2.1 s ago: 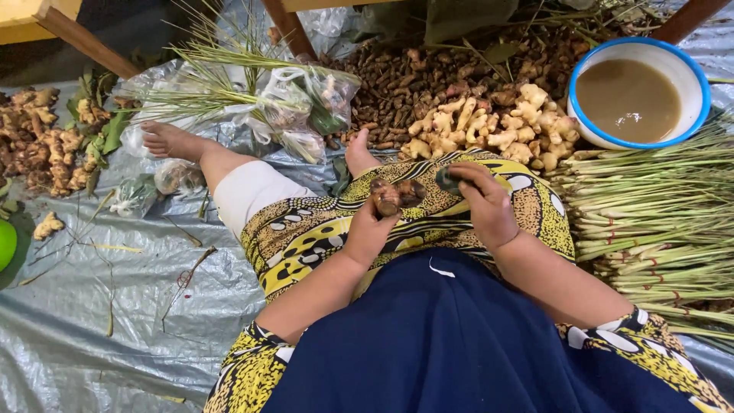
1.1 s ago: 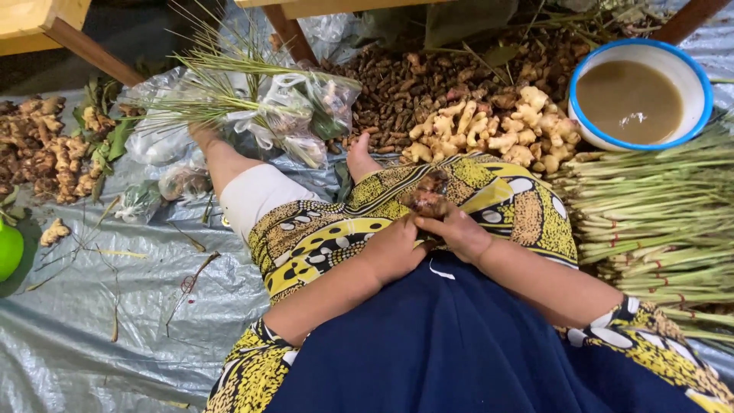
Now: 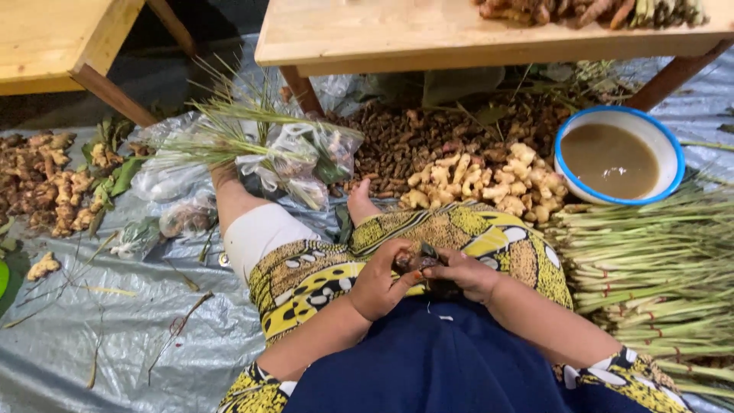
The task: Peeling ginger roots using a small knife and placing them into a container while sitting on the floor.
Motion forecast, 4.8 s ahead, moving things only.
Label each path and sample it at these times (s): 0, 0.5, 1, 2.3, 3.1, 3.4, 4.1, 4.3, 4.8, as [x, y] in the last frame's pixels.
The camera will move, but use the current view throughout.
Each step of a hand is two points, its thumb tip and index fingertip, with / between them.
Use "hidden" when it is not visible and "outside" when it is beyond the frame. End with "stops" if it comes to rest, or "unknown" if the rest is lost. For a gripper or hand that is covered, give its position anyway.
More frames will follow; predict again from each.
dark knobby turmeric root: [411, 262] [406, 266] [404, 251] [382, 264] [385, 257] [378, 266] [388, 253] [380, 242] [377, 242]
small dark green scouring pad: [430, 252] [433, 254] [429, 244] [393, 243] [396, 233] [382, 263] [401, 251] [405, 244] [409, 243]
left hand: [419, 271]/[410, 240] [400, 247]/[401, 243] [393, 241]/[390, 231] [381, 229]/[388, 252] [378, 225]/[388, 243] [383, 230]/[396, 247] [385, 244]/[387, 232] [378, 237]/[381, 227] [368, 236]/[373, 222]
right hand: [419, 271]/[418, 254] [427, 259]/[424, 243] [424, 258]/[419, 241] [397, 259]/[385, 246] [403, 241]/[391, 233] [396, 267]/[376, 266] [397, 253]/[398, 258] [398, 246]/[403, 239] [390, 229]/[405, 243]

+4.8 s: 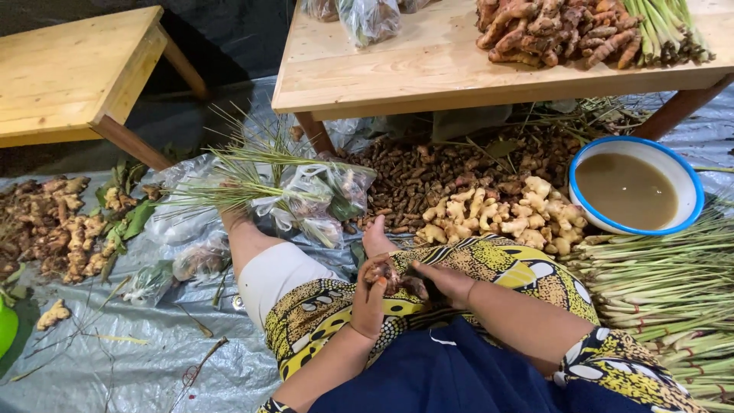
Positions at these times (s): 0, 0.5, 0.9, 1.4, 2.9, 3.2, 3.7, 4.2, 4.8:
dark knobby turmeric root: [390, 278] [400, 273] [401, 272] [431, 211] hidden hidden hidden hidden hidden
small dark green scouring pad: [419, 273] [424, 273] [424, 273] [462, 219] hidden hidden [464, 167] [523, 188] hidden
left hand: [381, 273]/[385, 257] [405, 287]/[394, 258] [390, 282]/[393, 272] [380, 270]/[390, 270] [386, 281]/[398, 284] [387, 281]/[398, 283] [388, 275]/[400, 277] [385, 278]/[396, 281] [386, 279]/[396, 283]
right hand: [401, 262]/[414, 273] [412, 277]/[411, 271] [421, 286]/[421, 262] [450, 226]/[446, 221] outside [557, 9]/outside [474, 156]/[471, 144] [528, 174]/[527, 170] [513, 197]/[515, 191]

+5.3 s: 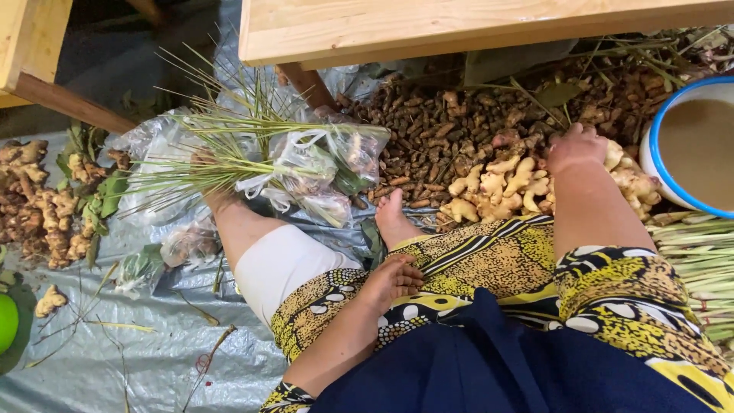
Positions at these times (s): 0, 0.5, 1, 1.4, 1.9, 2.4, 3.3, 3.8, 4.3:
small dark green scouring pad: hidden hidden hidden [493, 189] [412, 234] [424, 216] [420, 224] [393, 255] [405, 247]
long light brown turmeric root: hidden hidden hidden [467, 193] [411, 255] [410, 244] [410, 248] [386, 248] [406, 271]
left hand: [402, 260]/[414, 259] [402, 261]/[414, 259] [403, 262]/[415, 260] [396, 241]/[412, 236] [401, 238]/[408, 229] [407, 242]/[405, 220] [409, 243]/[403, 225] [383, 237]/[389, 240] [384, 232]/[413, 238]
right hand: [561, 165]/[561, 143] [571, 146]/[573, 132] [568, 152]/[584, 140] [470, 205]/[474, 192] [426, 245]/[409, 222] [431, 219]/[428, 213] [423, 230]/[420, 215] [410, 262]/[398, 249] [407, 266]/[392, 234]

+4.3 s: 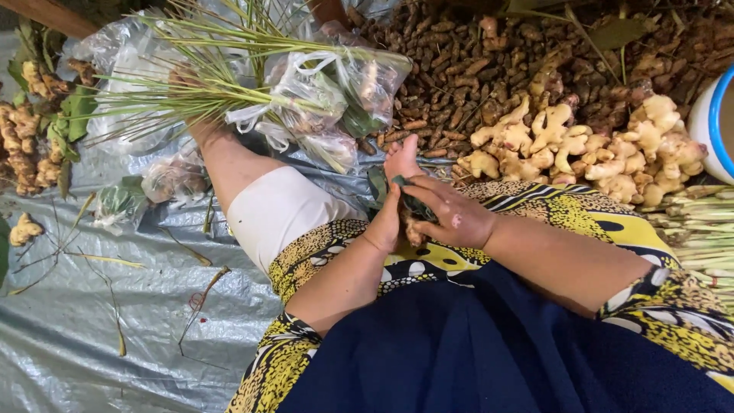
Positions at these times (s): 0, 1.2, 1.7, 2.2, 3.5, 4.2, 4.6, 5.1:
small dark green scouring pad: [414, 200] [442, 183] [448, 174] [449, 185] [437, 190] [444, 182] [440, 188] [438, 190]
long light brown turmeric root: [412, 225] [410, 203] [418, 201] [418, 211] [423, 215] stops
left hand: [390, 183]/[421, 190] [394, 189]/[410, 183] [401, 190]/[412, 180] [410, 193]/[414, 178] [416, 200]/[425, 195] [427, 205]/[432, 196] [429, 208]/[435, 196] [415, 200]/[429, 199]
right hand: [415, 220]/[401, 185] [429, 186]/[421, 163] [440, 168]/[434, 159] [433, 195]/[432, 196] [429, 192]/[421, 176] [435, 179]/[429, 168] [426, 187]/[424, 172] [428, 196]/[425, 176]

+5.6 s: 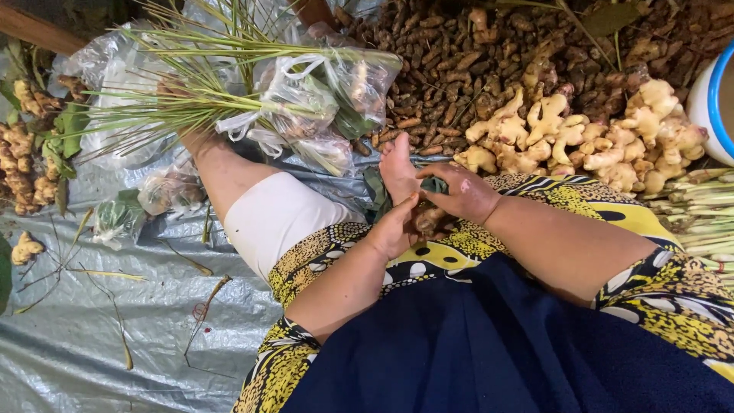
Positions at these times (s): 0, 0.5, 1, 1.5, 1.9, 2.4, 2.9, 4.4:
small dark green scouring pad: [434, 185] [434, 185] [432, 190] [431, 193] [433, 185] [427, 180] [447, 161] [435, 181]
long light brown turmeric root: [428, 217] [428, 218] [425, 222] [424, 223] [426, 218] [416, 208] [430, 202] [418, 196]
left hand: [413, 192]/[432, 197] [415, 196]/[430, 193] [420, 203]/[422, 200] [424, 200]/[423, 195] [426, 208]/[424, 192] [418, 198]/[416, 180] [428, 202]/[434, 195] [434, 198]/[436, 188]
right hand: [426, 192]/[416, 175] [423, 190]/[417, 177] [427, 196]/[415, 181] [428, 200]/[415, 183] [424, 189]/[419, 175] [426, 185]/[420, 158] [437, 163]/[434, 159] [431, 185]/[417, 154]

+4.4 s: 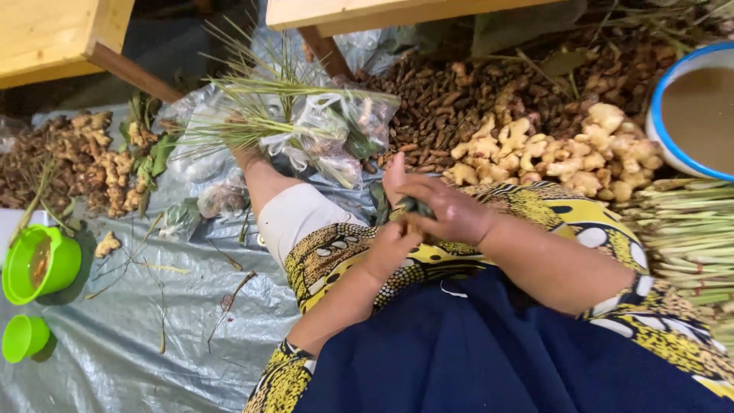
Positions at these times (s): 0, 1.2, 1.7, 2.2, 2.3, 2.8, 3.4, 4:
small dark green scouring pad: [415, 208] [436, 193] [436, 192] [451, 181] [455, 177] [444, 205] [450, 203] [446, 220]
long light brown turmeric root: [408, 227] [419, 221] [427, 218] [417, 218] [414, 217] [416, 226] [420, 210] [409, 222]
left hand: [421, 229]/[425, 221] [422, 233]/[415, 213] [433, 248]/[431, 214] [405, 230]/[401, 212] [405, 230]/[402, 211] [407, 222]/[421, 214] [410, 235]/[411, 222] [388, 219]/[404, 219]
right hand: [411, 210]/[399, 185] [419, 194]/[415, 192] [428, 194]/[425, 188] [431, 180]/[427, 173] [442, 175]/[431, 167] [428, 202]/[422, 192] [436, 176]/[430, 177] [428, 216]/[412, 199]

